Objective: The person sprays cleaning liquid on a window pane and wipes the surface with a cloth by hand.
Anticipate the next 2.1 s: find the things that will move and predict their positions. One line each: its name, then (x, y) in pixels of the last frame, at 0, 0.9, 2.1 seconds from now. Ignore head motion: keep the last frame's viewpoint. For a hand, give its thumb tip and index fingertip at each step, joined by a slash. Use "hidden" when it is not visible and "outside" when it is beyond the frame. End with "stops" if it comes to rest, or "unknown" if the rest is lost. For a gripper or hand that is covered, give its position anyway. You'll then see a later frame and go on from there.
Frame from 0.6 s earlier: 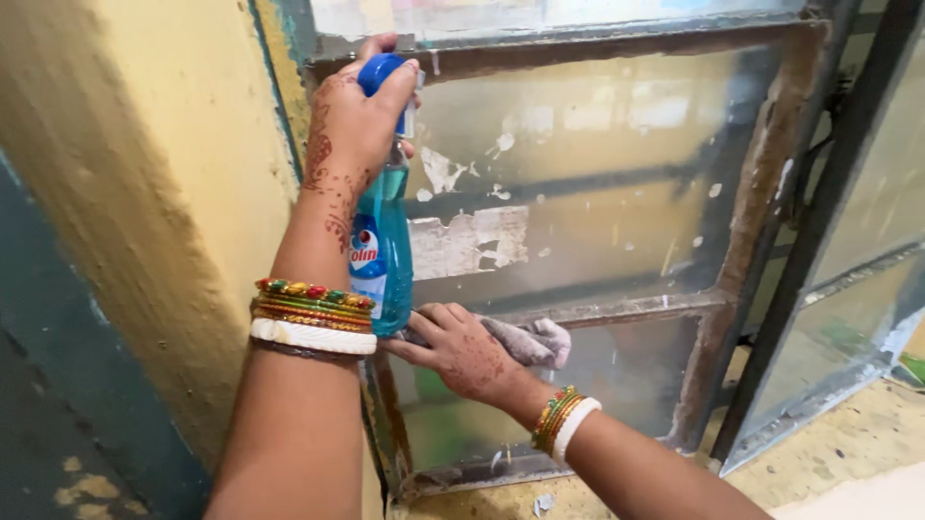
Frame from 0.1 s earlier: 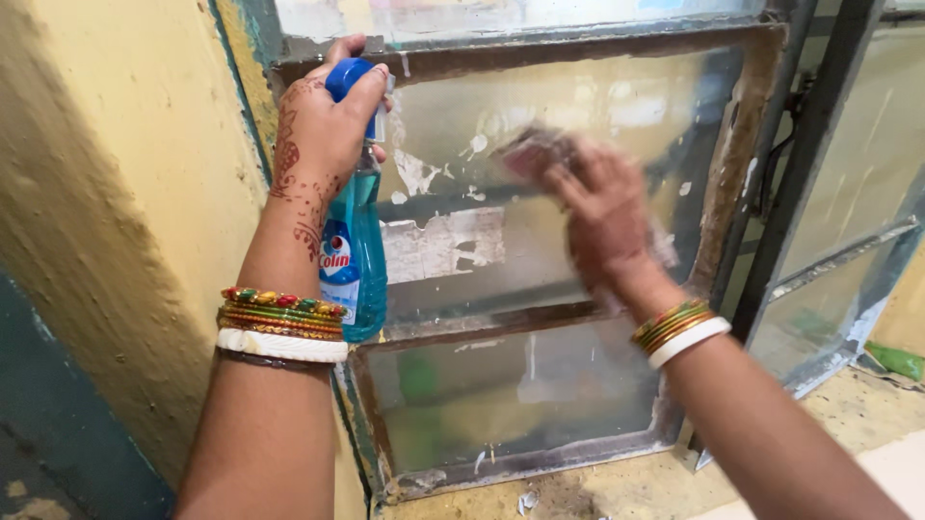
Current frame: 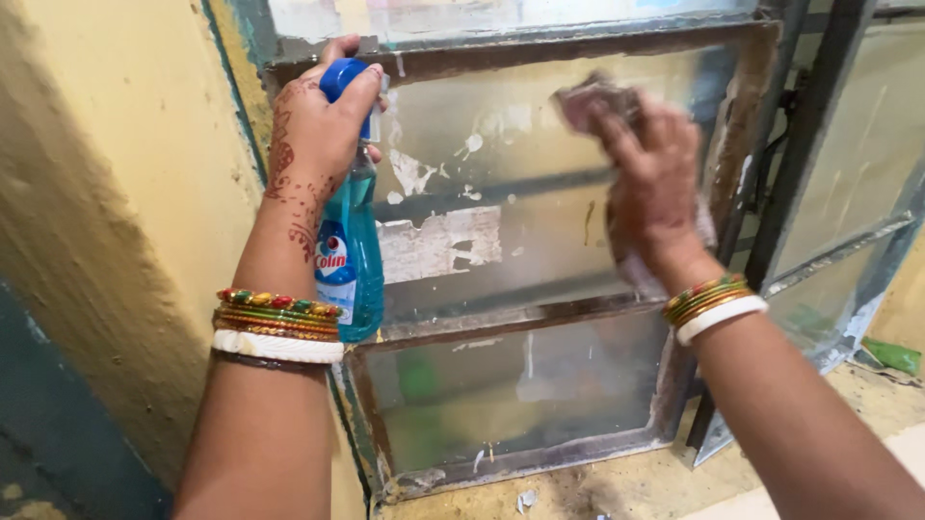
blue Colin spray bottle: (351, 228) (360, 239) (456, 334)
pinkish-grey cleaning cloth: (636, 166) (523, 139) (699, 197)
left hand: (377, 72)/(364, 40) (362, 49)/(371, 74) (494, 145)/(489, 180)
right hand: (626, 132)/(590, 104) (491, 137)/(487, 56) (706, 179)/(731, 126)

